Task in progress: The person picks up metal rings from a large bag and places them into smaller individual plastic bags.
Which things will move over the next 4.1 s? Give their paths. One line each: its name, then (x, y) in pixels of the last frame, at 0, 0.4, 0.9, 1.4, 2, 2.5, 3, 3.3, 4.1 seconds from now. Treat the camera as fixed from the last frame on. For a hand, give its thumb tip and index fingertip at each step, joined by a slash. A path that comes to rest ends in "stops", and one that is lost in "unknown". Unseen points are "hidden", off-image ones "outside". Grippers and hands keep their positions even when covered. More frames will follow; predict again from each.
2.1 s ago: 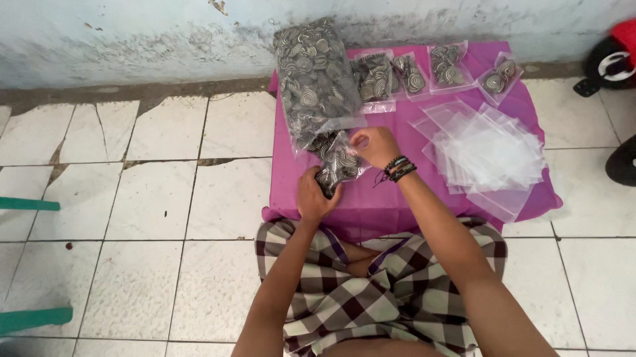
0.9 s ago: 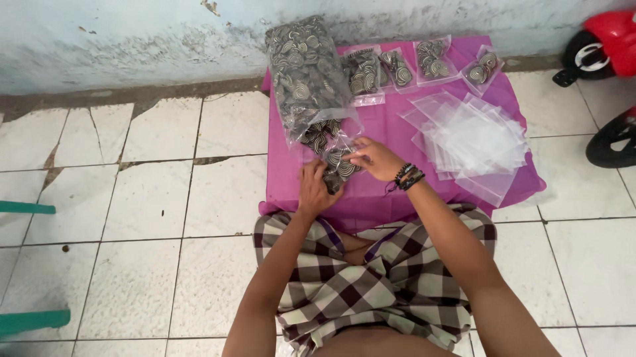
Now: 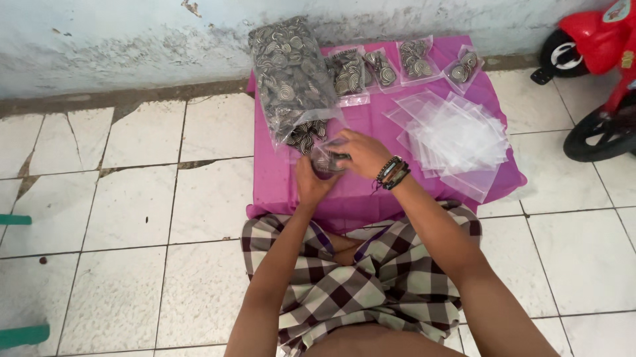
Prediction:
small clear zip bag of spiral pieces: (329, 158) (331, 160) (328, 164) (306, 169) stops
left hand: (345, 171)/(317, 157) (346, 177)/(320, 160) (346, 175)/(322, 160) (320, 178)/(301, 156) stops
right hand: (337, 166)/(326, 152) (338, 167)/(325, 147) (338, 169)/(330, 154) (350, 144)/(349, 137) (295, 152)/(311, 129) (307, 145)/(311, 126) (310, 141)/(316, 127) (313, 143)/(314, 128) (318, 136)/(315, 130)

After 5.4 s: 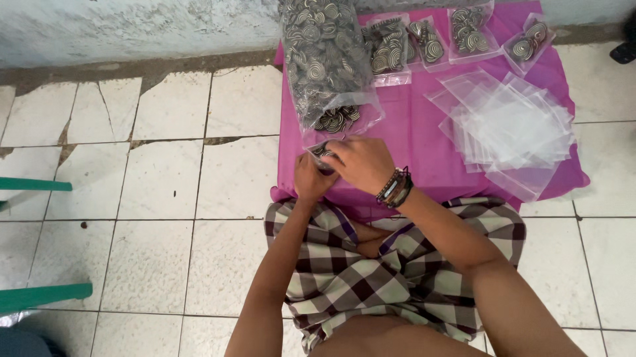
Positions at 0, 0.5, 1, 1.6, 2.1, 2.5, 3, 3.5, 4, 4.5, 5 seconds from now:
right hand: (326, 157)/(328, 149) (333, 161)/(325, 149) (327, 165)/(321, 151) (340, 136)/(348, 115) (338, 129)/(341, 127) (328, 128)/(336, 112) (330, 113)/(332, 110) (326, 127)/(333, 124) (342, 124)/(337, 112) (348, 113)/(346, 109) (343, 130)/(334, 124)

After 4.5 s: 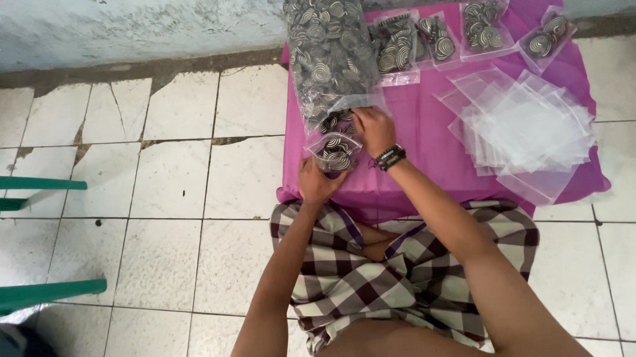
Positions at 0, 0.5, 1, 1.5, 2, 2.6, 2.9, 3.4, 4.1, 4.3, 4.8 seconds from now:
right hand: (353, 115)/(352, 112) (347, 135)/(337, 129) (328, 144)/(327, 151) (329, 160)/(325, 157) (326, 161)/(327, 161) (345, 166)/(336, 144) (369, 117)/(371, 110) (357, 117)/(361, 119) (354, 122)/(358, 112) (362, 120)/(361, 117) (349, 129)/(354, 131)

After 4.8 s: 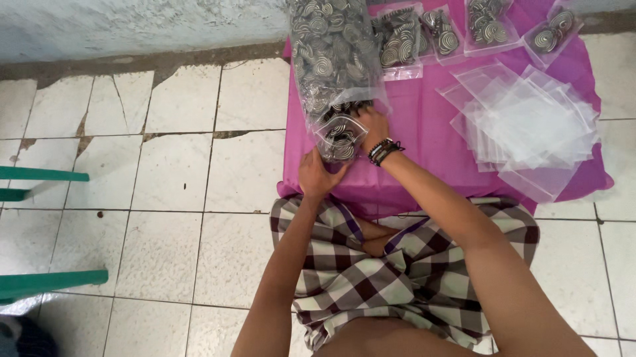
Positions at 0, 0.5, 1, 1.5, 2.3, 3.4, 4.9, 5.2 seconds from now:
right hand: (350, 122)/(356, 124) (349, 119)/(357, 125) (356, 113)/(362, 121) (363, 116)/(360, 114) (375, 102)/(374, 102) (350, 118)/(350, 113) (342, 141)/(349, 123) (347, 122)/(348, 126)

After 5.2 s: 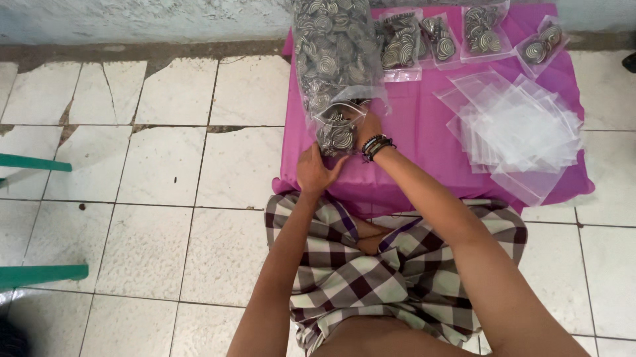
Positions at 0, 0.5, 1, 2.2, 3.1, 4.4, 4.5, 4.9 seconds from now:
small clear zip bag of spiral pieces: (337, 131) (330, 129) (304, 137) (303, 137) (295, 137) (313, 133) stops
left hand: (350, 158)/(322, 145) (341, 157)/(316, 146) (326, 153)/(304, 149) (324, 153)/(296, 147) (318, 151)/(291, 150) (328, 156)/(301, 149) stops
right hand: (346, 120)/(347, 125) (348, 121)/(350, 123) (348, 125)/(346, 118) (347, 127)/(345, 111) (329, 154)/(337, 153) (353, 121)/(351, 116) (352, 123)/(352, 117) (354, 113)/(354, 113)

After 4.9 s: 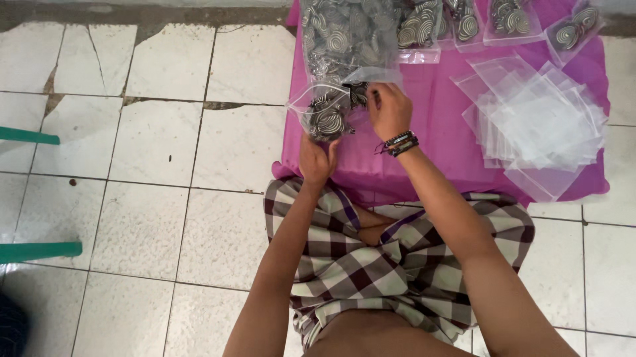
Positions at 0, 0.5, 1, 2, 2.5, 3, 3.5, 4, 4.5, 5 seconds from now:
small clear zip bag of spiral pieces: (324, 115) (326, 113) (328, 112) (330, 112) (330, 111) (331, 110) (332, 109) (343, 112) stops
dark spiral-patterned pieces: hidden hidden hidden hidden hidden hidden (367, 91) (387, 95) (368, 83) (355, 93)
left hand: (337, 137)/(310, 127) (340, 136)/(312, 123) (344, 137)/(315, 122) (344, 136)/(315, 122) (343, 139)/(316, 123) (343, 137)/(315, 120) (343, 137)/(317, 124) (347, 141)/(323, 124) stops
right hand: (367, 91)/(368, 91) (376, 87)/(376, 84) (368, 101)/(367, 96) (360, 104)/(362, 101) (359, 101)/(359, 100) (361, 98)/(361, 96) (357, 96)/(365, 90) (386, 106)/(388, 103) (360, 98)/(365, 88) (352, 109)/(344, 97)

